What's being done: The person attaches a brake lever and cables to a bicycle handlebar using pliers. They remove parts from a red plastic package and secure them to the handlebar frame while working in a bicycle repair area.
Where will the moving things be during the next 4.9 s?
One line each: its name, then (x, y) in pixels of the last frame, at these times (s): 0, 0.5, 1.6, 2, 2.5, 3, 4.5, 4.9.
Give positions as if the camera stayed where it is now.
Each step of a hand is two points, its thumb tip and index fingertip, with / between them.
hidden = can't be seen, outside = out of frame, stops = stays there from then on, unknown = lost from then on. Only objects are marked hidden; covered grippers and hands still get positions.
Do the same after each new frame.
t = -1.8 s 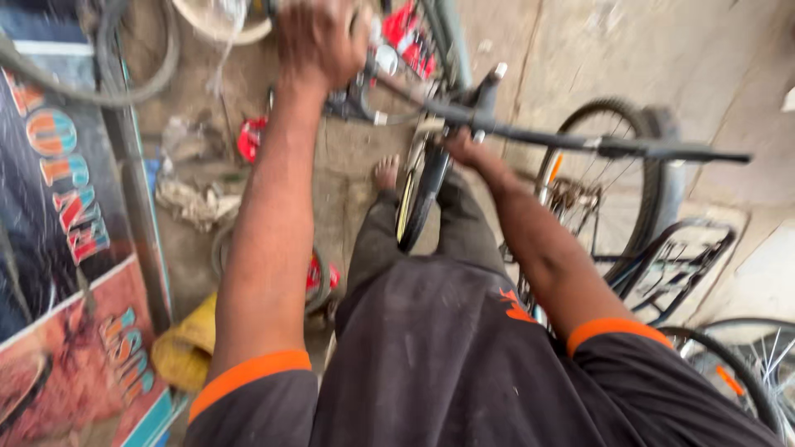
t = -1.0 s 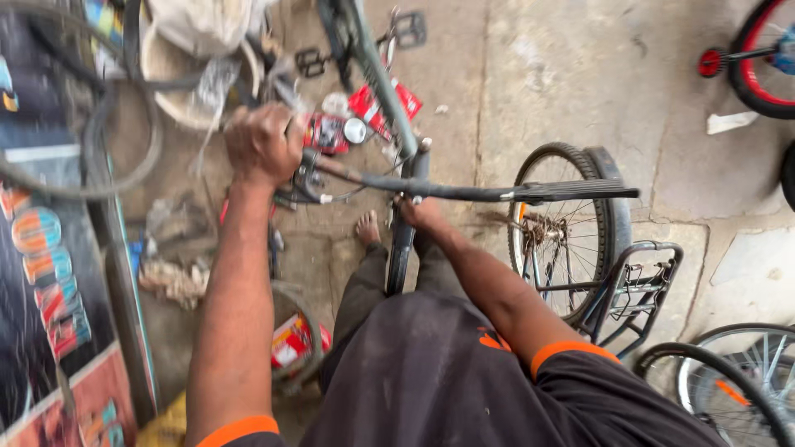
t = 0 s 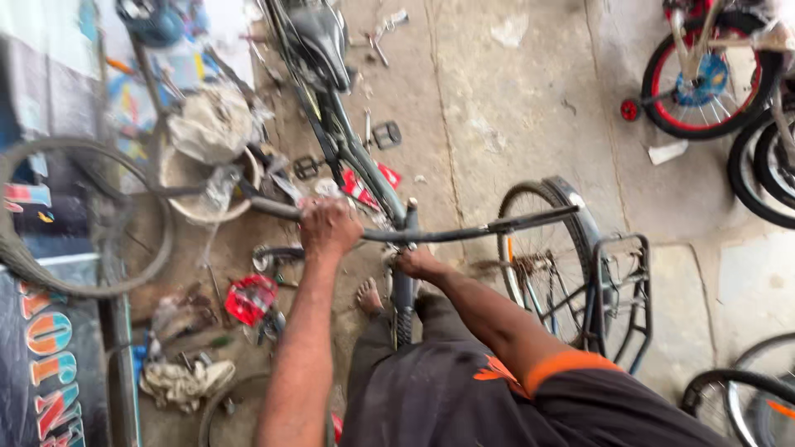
green bicycle: (397, 221) (389, 213) (389, 217) (389, 215) (389, 229) (389, 243) (393, 220) (394, 195)
black brake cable: hidden hidden (395, 205) (400, 186) hidden hidden hidden hidden
small metal hand tool: hidden hidden (446, 176) (451, 161) (476, 230) (448, 360) (425, 245) (373, 222)
left hand: (350, 211)/(343, 211) (363, 207)/(359, 219) (354, 201)/(349, 204) (349, 186)/(344, 189) unknown
right hand: (386, 264)/(389, 257) (378, 281)/(381, 280) (448, 159)/(440, 167) (453, 166)/(455, 144) (463, 227)/(462, 227) (437, 359)/(445, 364) (428, 244)/(438, 251) (369, 231)/(367, 217)

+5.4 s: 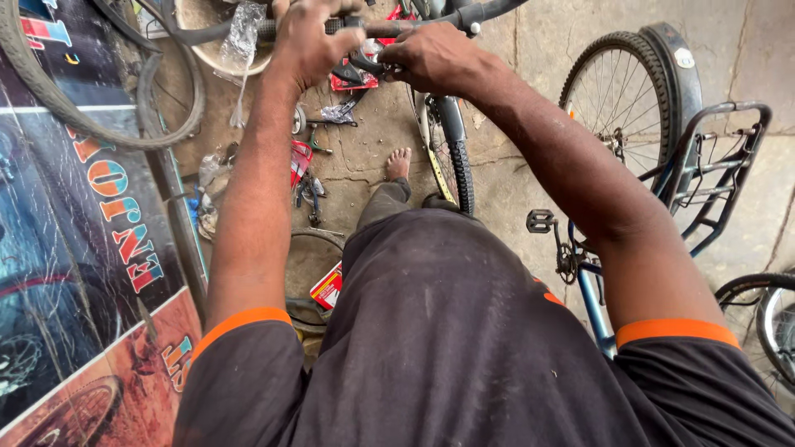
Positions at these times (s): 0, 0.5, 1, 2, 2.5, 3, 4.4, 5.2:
green bicycle: (435, 25) (429, 17) (421, 11) (430, 15) (431, 14) (430, 9) stops
left hand: (361, 43)/(349, 15) (367, 71)/(349, 1) (362, 55)/outside (365, 51)/(360, 33) (369, 51)/(363, 35) (366, 52)/(362, 28) (371, 51)/(370, 35) (371, 49)/(370, 35)
right hand: (384, 76)/(378, 67) (375, 70)/(375, 55) (393, 46)/(394, 51) (374, 51)/(379, 39) (378, 46)/(379, 45) (376, 45)/(377, 42) (387, 34)/(391, 45) (393, 42)/(394, 44)

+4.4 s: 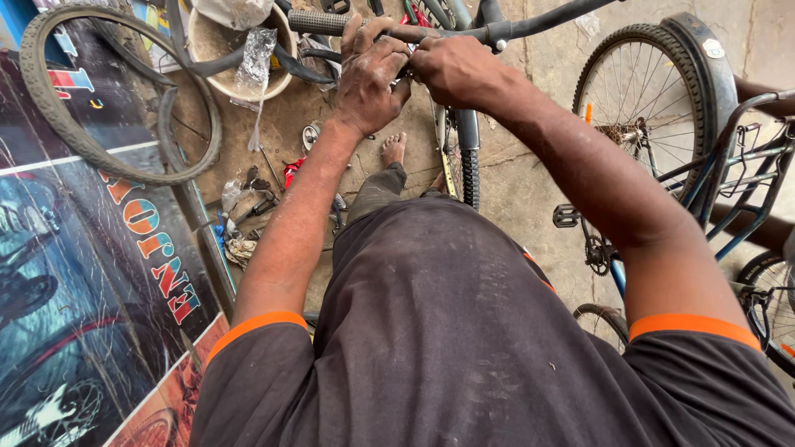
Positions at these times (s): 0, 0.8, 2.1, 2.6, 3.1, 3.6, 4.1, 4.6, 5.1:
green bicycle: (466, 34) (465, 33) (467, 36) (469, 48) (464, 50) (465, 51) (466, 52) (467, 57) (469, 46)
black brake cable: hidden hidden hidden (437, 80) (421, 90) (412, 86) (428, 105) (451, 86) (473, 67)
small metal hand tool: hidden hidden hidden hidden (407, 126) hidden hidden hidden (626, 121)
left hand: (409, 78)/(409, 63) (408, 76)/(407, 63) (413, 73)/(408, 62) (379, 81)/(356, 64) (373, 74)/(360, 61) (386, 80)/(375, 75) (399, 90)/(395, 97) (349, 77)/(337, 64) (381, 119)/(353, 38)
right hand: (423, 60)/(426, 69) (427, 65)/(428, 67) (430, 88)/(427, 76) (425, 86)/(428, 100) (400, 125)/(398, 125) (400, 110)/(400, 110) (424, 143)/(422, 140) (696, 106)/(698, 83) (614, 127)/(632, 109)

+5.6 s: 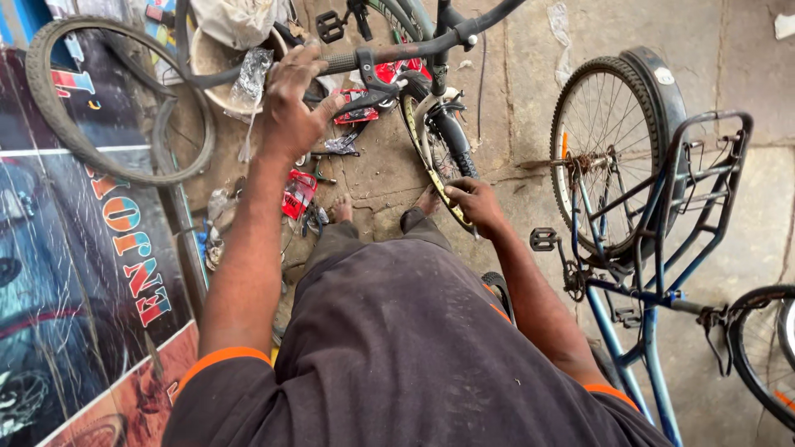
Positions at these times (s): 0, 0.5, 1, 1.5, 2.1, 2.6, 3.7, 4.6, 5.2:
green bicycle: (439, 62) (456, 67) stops
black brake cable: hidden hidden hidden hidden (421, 98) (372, 82) (162, 100) (311, 193) (385, 188)
small metal hand tool: (462, 205) (426, 241) (423, 190) hidden hidden hidden (226, 128) (440, 166) (401, 165)
left hand: (344, 100)/(325, 63) (289, 179)/(281, 167) (283, 250)/(278, 248) (324, 259)/(324, 260) unknown
right hand: (448, 189)/(446, 188) (415, 230)/(413, 231) (408, 188)/(411, 192) (374, 127)/(371, 125) (413, 101)/(418, 102) (366, 90)/(363, 89) (203, 133)/(200, 119) (419, 155)/(419, 159) (375, 164)/(370, 153)

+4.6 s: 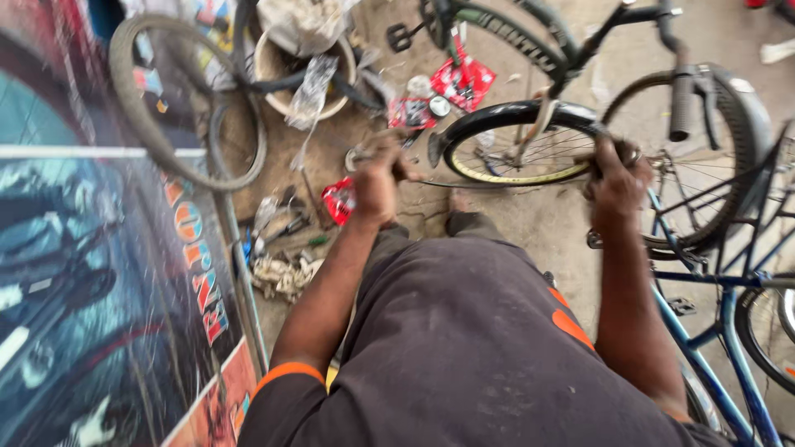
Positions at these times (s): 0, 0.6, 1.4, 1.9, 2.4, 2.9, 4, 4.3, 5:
green bicycle: (565, 72) (565, 72) (563, 71) (588, 69) (588, 69) (588, 69) (596, 77) (597, 76) (598, 53)
black brake cable: (491, 184) (542, 180) (595, 190) (544, 160) (580, 136) (583, 132) (557, 184) (561, 181) (555, 89)
small metal hand tool: (625, 155) (580, 155) (596, 185) (546, 154) (584, 153) (600, 160) (557, 133) (563, 123) (581, 75)
left hand: (388, 137)/(407, 134) (537, 194)/(534, 196) (530, 109)/(542, 76) (545, 117)/(529, 106) (588, 129)/(582, 124) (578, 111)/(564, 114) (532, 107)/(539, 91) (532, 104)/(534, 96) (525, 108)/(529, 92)
right hand: (601, 145)/(595, 150) (558, 154)/(548, 145) (587, 182)/(583, 187) (539, 158)/(531, 153) (568, 146)/(568, 136) (581, 144)/(587, 133) (546, 122)/(535, 131) (553, 113)/(540, 123) (569, 67)/(566, 78)

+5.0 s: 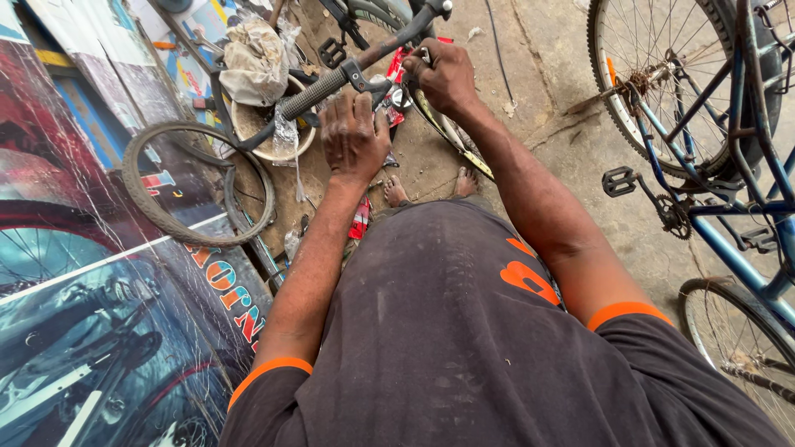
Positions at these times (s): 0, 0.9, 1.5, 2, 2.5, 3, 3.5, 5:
green bicycle: (416, 31) (413, 25) (417, 14) (412, 14) (412, 11) (424, 32) (427, 49) (427, 48)
black brake cable: (404, 81) (396, 72) (396, 63) (383, 64) (392, 57) (404, 72) (408, 67) (410, 68)
small metal hand tool: (425, 55) (414, 56) (423, 49) (410, 48) (414, 36) (416, 83) (419, 85) (423, 83)
left hand: (380, 113)/(366, 101) (388, 86)/(377, 75) (380, 111)/(344, 55) (350, 125)/(325, 56) (388, 74)/(382, 54) (409, 47)/(411, 40) (414, 50)/(411, 48) (415, 64)/(416, 52)
right hand: (404, 54)/(413, 63) (392, 57)/(399, 60) (393, 60)/(405, 65) (379, 60)/(396, 60) (387, 48)/(387, 46) (399, 76)/(396, 82) (404, 68)/(403, 81) (395, 75)/(399, 63)

